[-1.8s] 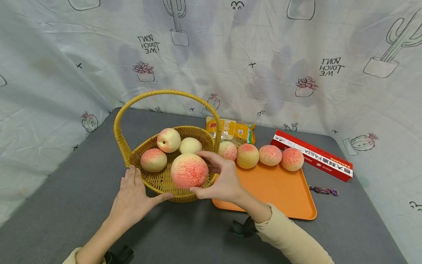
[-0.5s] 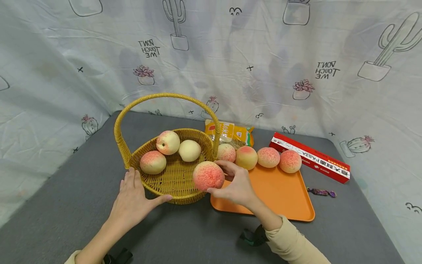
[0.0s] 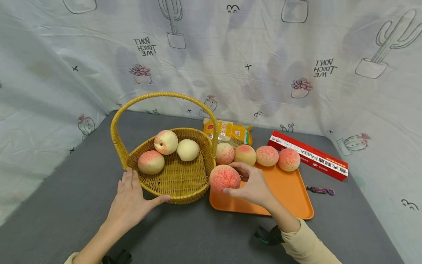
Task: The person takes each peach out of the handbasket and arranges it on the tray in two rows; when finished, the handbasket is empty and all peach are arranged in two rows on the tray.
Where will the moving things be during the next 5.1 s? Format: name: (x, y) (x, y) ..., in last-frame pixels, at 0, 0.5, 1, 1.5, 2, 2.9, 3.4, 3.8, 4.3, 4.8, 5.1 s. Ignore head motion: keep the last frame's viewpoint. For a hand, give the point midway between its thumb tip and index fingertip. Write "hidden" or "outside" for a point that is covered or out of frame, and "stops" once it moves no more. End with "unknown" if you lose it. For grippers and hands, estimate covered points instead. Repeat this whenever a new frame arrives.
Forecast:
red-pink peach: (225, 180) (226, 193) (226, 189) (227, 187) (224, 182) stops
pink and cream peach: (166, 142) (166, 142) (166, 142) (166, 142) (166, 142) (166, 142) (160, 143) (158, 144) (158, 144) (172, 139) (182, 146)
right hand: (223, 180) (223, 194) (224, 183) (223, 187) (222, 166) (171, 129) (159, 136) (154, 140) (156, 140) (173, 137) (183, 143)

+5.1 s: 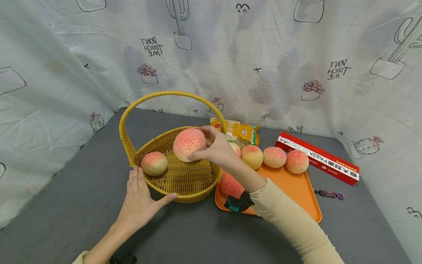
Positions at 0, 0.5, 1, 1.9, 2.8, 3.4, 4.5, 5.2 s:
pink and cream peach: (190, 145) (225, 152) (257, 160) (265, 181) (258, 185) stops
right hand: (191, 142) (226, 151) (260, 161) (266, 181) (258, 182) (233, 165) (189, 135) (182, 147)

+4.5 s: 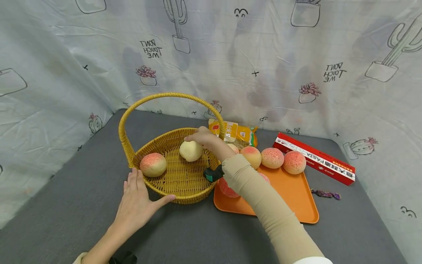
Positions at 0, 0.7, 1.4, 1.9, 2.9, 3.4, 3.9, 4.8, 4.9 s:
cream peach with pink blush: (191, 150) (184, 152) (176, 150) (181, 152) (224, 172) (256, 166) (278, 168) (285, 182) (284, 184)
right hand: (188, 136) (181, 148) (174, 150) (180, 151) (223, 172) (255, 167) (278, 167) (284, 184) (282, 186)

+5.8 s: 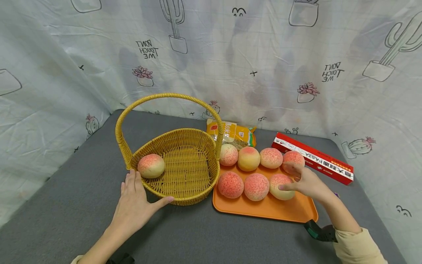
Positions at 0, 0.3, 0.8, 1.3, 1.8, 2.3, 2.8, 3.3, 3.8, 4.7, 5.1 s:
pink and pale yellow peach: (151, 166) (151, 166) (151, 166) (151, 166) (151, 166) (151, 168) (152, 166) (157, 148) (163, 148) (168, 169) (177, 178)
right hand: (279, 176) (264, 162) (215, 154) (180, 135) (165, 120) (146, 159) (148, 165) (154, 147) (161, 148) (168, 169) (178, 177)

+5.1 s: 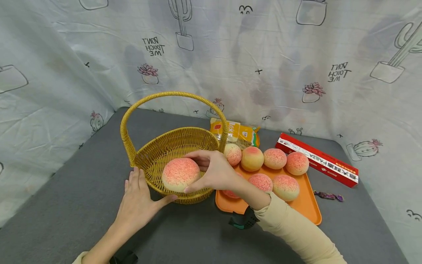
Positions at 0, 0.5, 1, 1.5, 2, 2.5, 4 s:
pink and pale yellow peach: (181, 175) (205, 168) (218, 165) (226, 167) (235, 168) (245, 171) (286, 172)
right hand: (181, 175) (206, 168) (217, 164) (226, 166) (235, 167) (246, 170) (290, 171)

